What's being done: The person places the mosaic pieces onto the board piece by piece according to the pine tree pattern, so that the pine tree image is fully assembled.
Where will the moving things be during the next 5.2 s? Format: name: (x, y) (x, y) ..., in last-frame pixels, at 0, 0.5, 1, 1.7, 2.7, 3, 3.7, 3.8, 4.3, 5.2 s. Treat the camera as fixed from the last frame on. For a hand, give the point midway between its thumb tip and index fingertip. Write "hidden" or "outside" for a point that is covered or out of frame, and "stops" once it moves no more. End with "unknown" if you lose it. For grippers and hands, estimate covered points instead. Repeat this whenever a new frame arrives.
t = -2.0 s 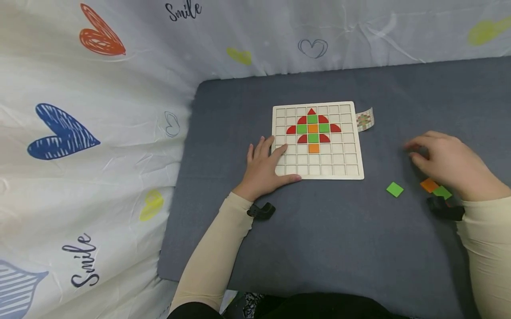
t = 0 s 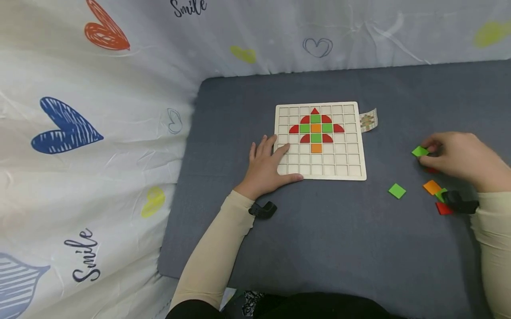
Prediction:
green square tile: (420, 152) (396, 152) (374, 150) (329, 147) (304, 149) stops
right hand: (425, 153) (396, 155) (376, 153) (331, 148) (306, 150) (305, 149) (306, 148) (306, 149) (313, 148) (343, 154)

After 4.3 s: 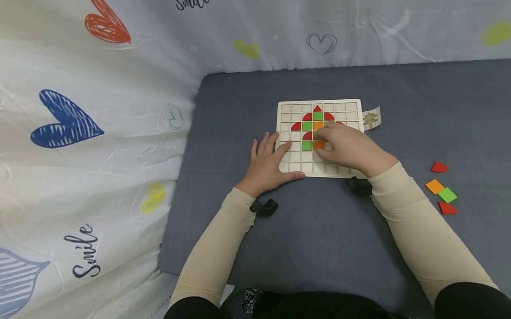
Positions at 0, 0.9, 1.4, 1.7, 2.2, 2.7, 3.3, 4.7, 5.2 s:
green square tile: (399, 190) (399, 190) (399, 190) (399, 189) (399, 188) (394, 187) (376, 170) (332, 147) (331, 147)
right hand: (315, 146) (346, 152) (367, 166) (379, 179) (391, 190) (389, 187) (373, 172) (330, 147) (333, 148)

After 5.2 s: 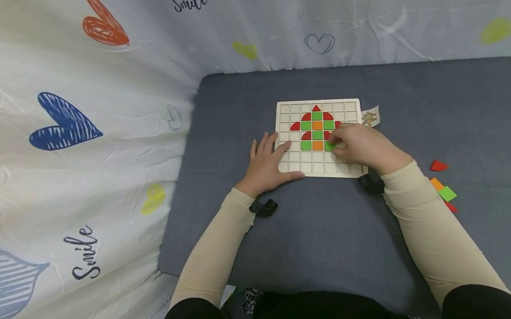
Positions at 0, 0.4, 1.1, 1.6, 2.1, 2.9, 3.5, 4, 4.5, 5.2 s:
red quarter-circle tile: (438, 166) (438, 166) (438, 166) (438, 166) (438, 166) (438, 166) (431, 161) (425, 158) (404, 156) (379, 152)
right hand: (331, 148) (330, 148) (348, 153) (373, 155) (401, 155) (446, 159) unknown

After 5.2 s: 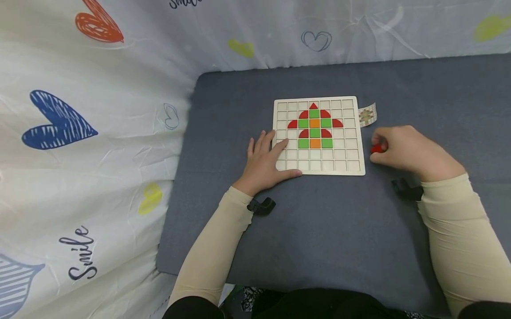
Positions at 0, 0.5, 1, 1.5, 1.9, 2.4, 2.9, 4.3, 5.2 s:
red quarter-circle tile: (376, 150) (350, 145) (342, 143) stops
right hand: (373, 150) (347, 148) (339, 143) (339, 145) (337, 144) (342, 147) (364, 153) (444, 191) (436, 204)

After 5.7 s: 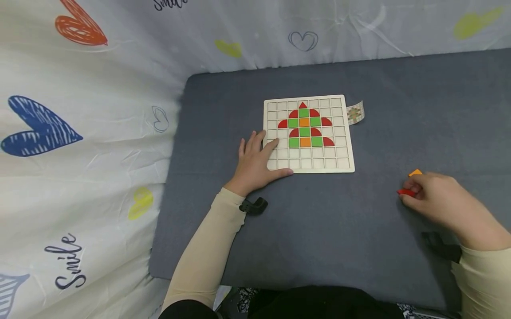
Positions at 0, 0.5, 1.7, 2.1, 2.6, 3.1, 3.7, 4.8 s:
red quarter-circle tile: (406, 192) (378, 181) (304, 144) (288, 141) (282, 143) stops
right hand: (404, 195) (377, 185) (302, 147) (288, 144) (280, 146) (280, 146) (281, 146) (300, 155)

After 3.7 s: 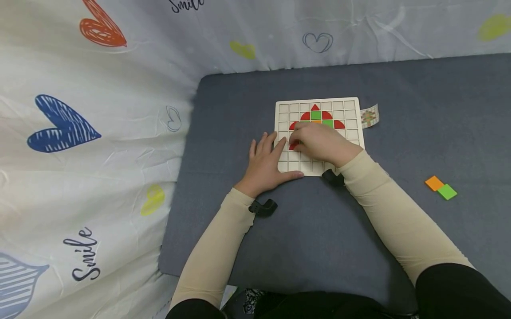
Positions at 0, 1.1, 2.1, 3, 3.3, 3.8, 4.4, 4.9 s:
green square tile: (447, 191) (447, 191) (447, 191) (447, 191) (449, 190) (444, 187) (434, 183) (400, 173)
right hand: (292, 148) (312, 158) (372, 170) (438, 180) (447, 187) (443, 187) (430, 183) (398, 174)

